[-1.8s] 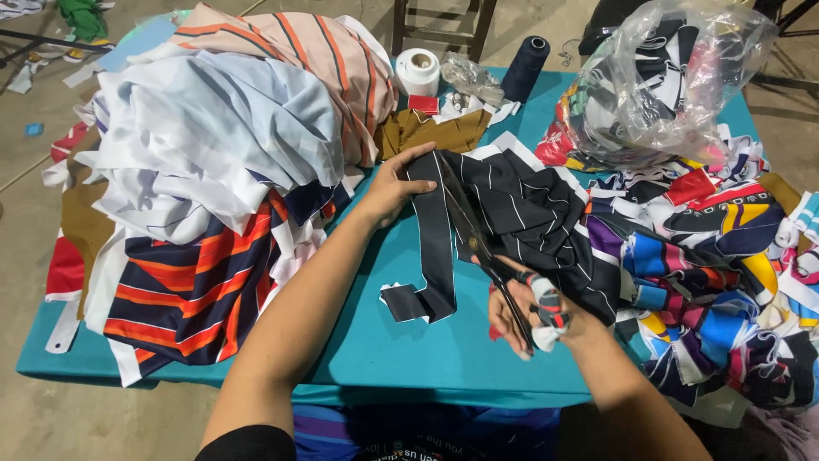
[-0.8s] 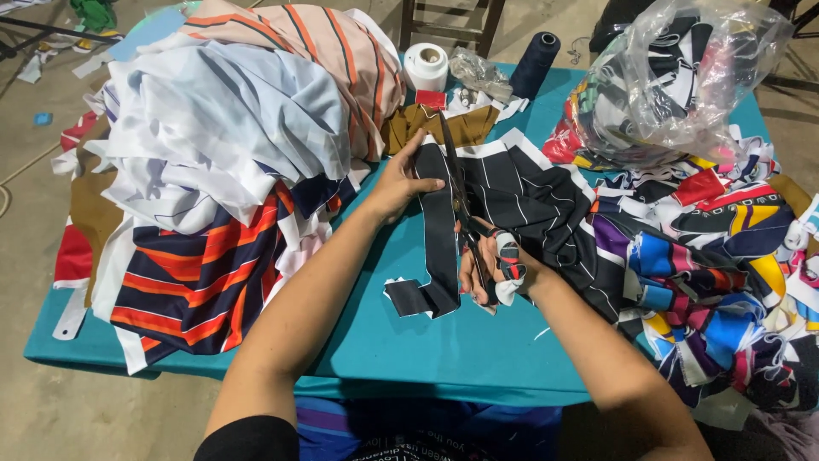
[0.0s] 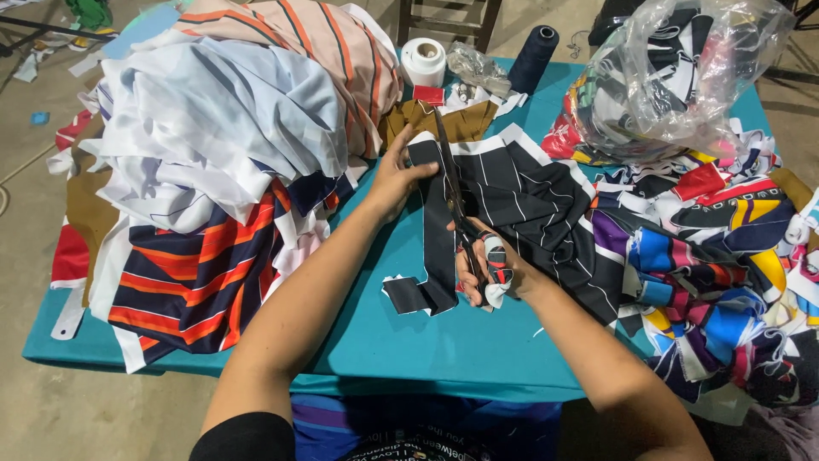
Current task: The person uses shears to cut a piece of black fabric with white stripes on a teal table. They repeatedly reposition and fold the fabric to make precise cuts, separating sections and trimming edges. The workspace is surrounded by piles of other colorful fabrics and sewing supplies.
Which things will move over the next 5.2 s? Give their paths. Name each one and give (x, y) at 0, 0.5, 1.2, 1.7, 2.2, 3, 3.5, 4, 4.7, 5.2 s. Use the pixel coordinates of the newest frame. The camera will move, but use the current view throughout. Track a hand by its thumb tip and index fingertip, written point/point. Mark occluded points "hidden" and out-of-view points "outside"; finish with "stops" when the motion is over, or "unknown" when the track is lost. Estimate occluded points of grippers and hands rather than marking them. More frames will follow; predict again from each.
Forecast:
left hand: (437, 165)/(410, 126) (432, 151)/(425, 164) (433, 137)/(432, 147) (423, 139)/(435, 143) (436, 148)/(443, 142) (434, 150)/(442, 145) (435, 145)/(442, 141) (406, 167)/(409, 166) (425, 145)/(426, 149) (421, 146)/(422, 146)

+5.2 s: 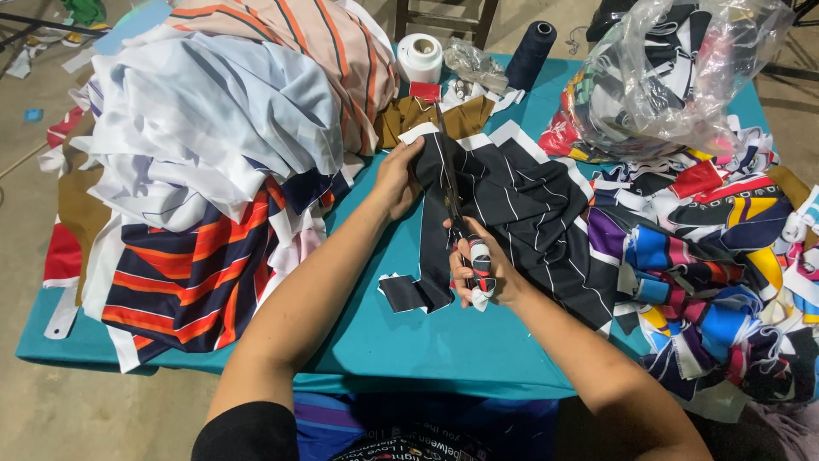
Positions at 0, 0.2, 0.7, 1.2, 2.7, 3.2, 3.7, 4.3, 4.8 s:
left hand: (419, 142)/(420, 142) (419, 142)/(422, 142) (418, 141)/(424, 141) (425, 133)/(394, 96) (418, 155)/(408, 127) (418, 145)/(416, 139) (417, 156)/(412, 121) (422, 161)/(413, 123) (422, 163)/(415, 126)

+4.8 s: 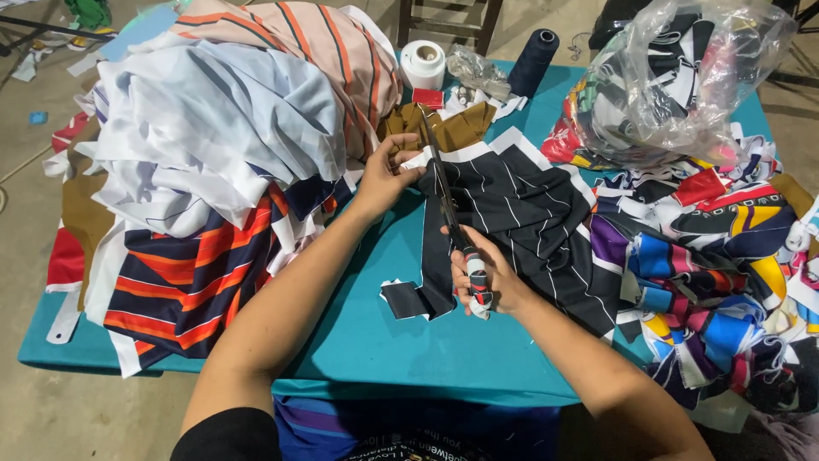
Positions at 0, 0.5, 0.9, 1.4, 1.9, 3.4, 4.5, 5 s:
large metal shears with cloth-wrapped handle: (449, 213) (448, 210) (448, 210) (509, 179) (514, 186) (511, 190) (511, 190) (503, 181)
black fabric with white stripes: (525, 213) (527, 212) (526, 211) (499, 222) stops
black fabric strip with white ends: (436, 246) (436, 246) (435, 246) (438, 254) (436, 257) (456, 244) (450, 249) (447, 259)
left hand: (425, 172)/(419, 134) (426, 173)/(420, 134) (426, 175)/(420, 137) (435, 185)/(439, 169) (435, 190)/(438, 179) (390, 147)/(402, 128) (428, 226)/(447, 194) (437, 250)/(449, 233)
right hand: (455, 253)/(441, 231) (452, 253)/(441, 228) (448, 256)/(442, 230) (503, 231)/(512, 185) (510, 238)/(532, 210) (442, 236)/(426, 234) (440, 216)/(424, 225) (512, 199)/(508, 188)

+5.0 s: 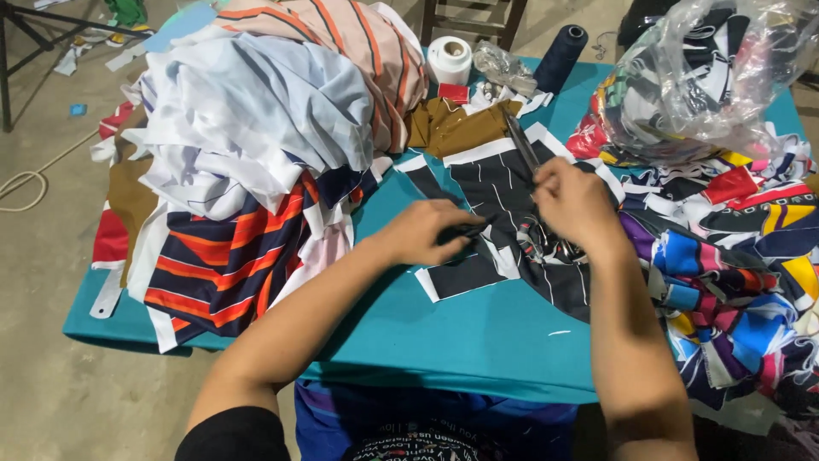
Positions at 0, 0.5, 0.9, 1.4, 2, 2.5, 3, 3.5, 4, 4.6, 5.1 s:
large metal shears with cloth-wrapped handle: (535, 174) (541, 179) (541, 179) (542, 180) (568, 197) (553, 197) (523, 186) (521, 197) (519, 205) (528, 196) (528, 199)
left hand: (467, 241)/(479, 224) (428, 169)/(435, 168) (420, 185)/(414, 175) (421, 181)/(415, 179) (423, 179)/(420, 172) (423, 183)/(424, 177) (433, 194)/(433, 193) (458, 213)/(460, 213) (465, 217)/(468, 222) (478, 231)/(475, 215) (467, 220)/(468, 202)
right hand: (541, 193)/(538, 182) (549, 217)/(566, 201) (550, 213)/(565, 202) (531, 231)/(562, 199) (569, 224)/(579, 201) (519, 234)/(543, 195) (496, 219)/(525, 190) (489, 227)/(527, 197) (481, 217)/(503, 197) (490, 215)/(518, 191) (490, 213)/(518, 192)

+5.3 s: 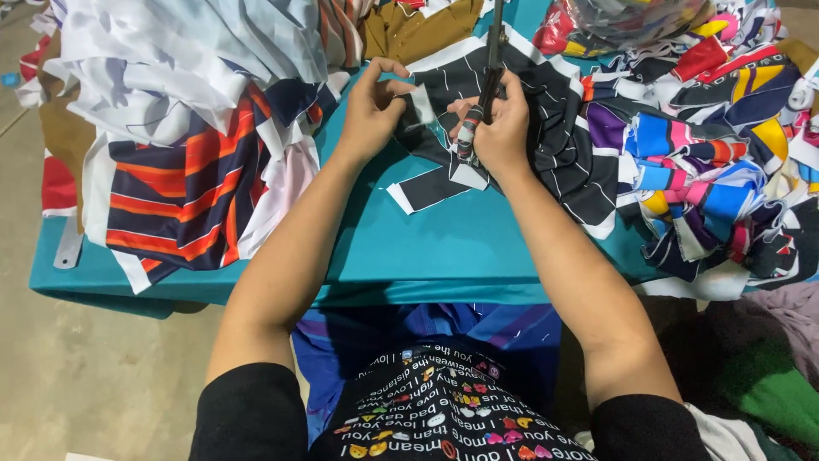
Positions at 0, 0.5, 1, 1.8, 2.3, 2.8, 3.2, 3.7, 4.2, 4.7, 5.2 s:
large metal shears with cloth-wrapped handle: (491, 77) (456, 72) (488, 68) (494, 70) (517, 65) (513, 67) (504, 84) (497, 81) (452, 89) (419, 118) (410, 119)
black fabric with white stripes: (548, 124) (548, 124) (548, 124) (548, 124) (548, 124) (555, 115) (480, 105) stops
black fabric strip with white ends: (438, 154) (434, 157) (438, 155) (447, 158) (445, 166) (434, 147) (443, 152) (435, 149) (417, 140) (407, 139) (402, 136)
left hand: (398, 102)/(402, 82) (420, 116)/(427, 109) (432, 120)/(433, 117) (440, 108)/(419, 122) (458, 118)/(462, 107) (426, 90)/(409, 97) (428, 106)/(425, 99) (435, 104)/(444, 91) (363, 59)/(358, 39) stops
right hand: (456, 102)/(482, 76) (433, 129)/(452, 93) (467, 118)/(480, 79) (457, 98)/(484, 75) (471, 95)/(491, 82) (461, 102)/(486, 87) (456, 106)/(482, 98) (453, 109)/(475, 101) (456, 112)/(437, 113) (429, 146)/(410, 141) (424, 150)/(409, 141)

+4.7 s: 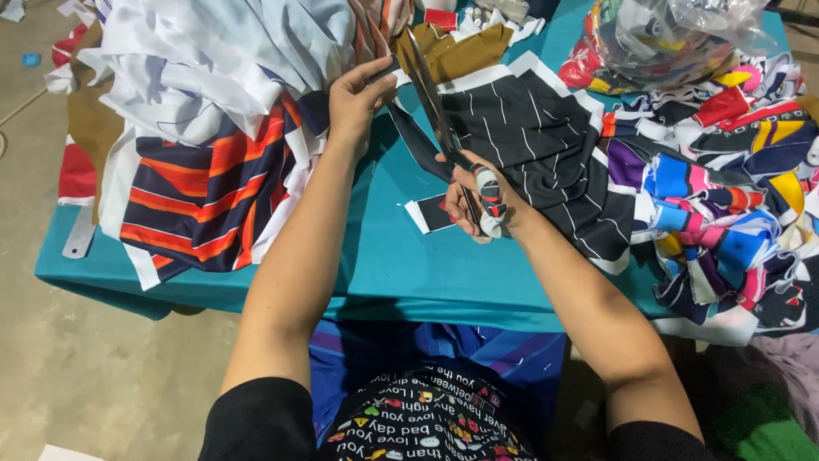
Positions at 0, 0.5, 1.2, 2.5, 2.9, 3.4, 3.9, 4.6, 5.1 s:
large metal shears with cloth-wrapped handle: (447, 141) (436, 141) (435, 138) (437, 141) (459, 130) (505, 89) (507, 86) (498, 85) (498, 85)
black fabric strip with white ends: (430, 159) (425, 156) (421, 153) (421, 154) (425, 152) (447, 162) (449, 162) (455, 158) (470, 155)
left hand: (395, 78)/(391, 59) (395, 78)/(389, 58) (398, 81)/(392, 62) (401, 86)/(396, 66) (406, 94)/(403, 69) (424, 113)/(433, 93) (427, 115)/(438, 103) (444, 131)/(458, 88) (440, 119)/(438, 81)
right hand: (454, 169)/(434, 162) (448, 173)/(432, 161) (448, 177)/(431, 166) (437, 176)/(433, 171) (442, 164)/(451, 135) (511, 141)/(517, 112) (536, 125)/(534, 103) (474, 112)/(466, 130) (470, 132)/(471, 135)

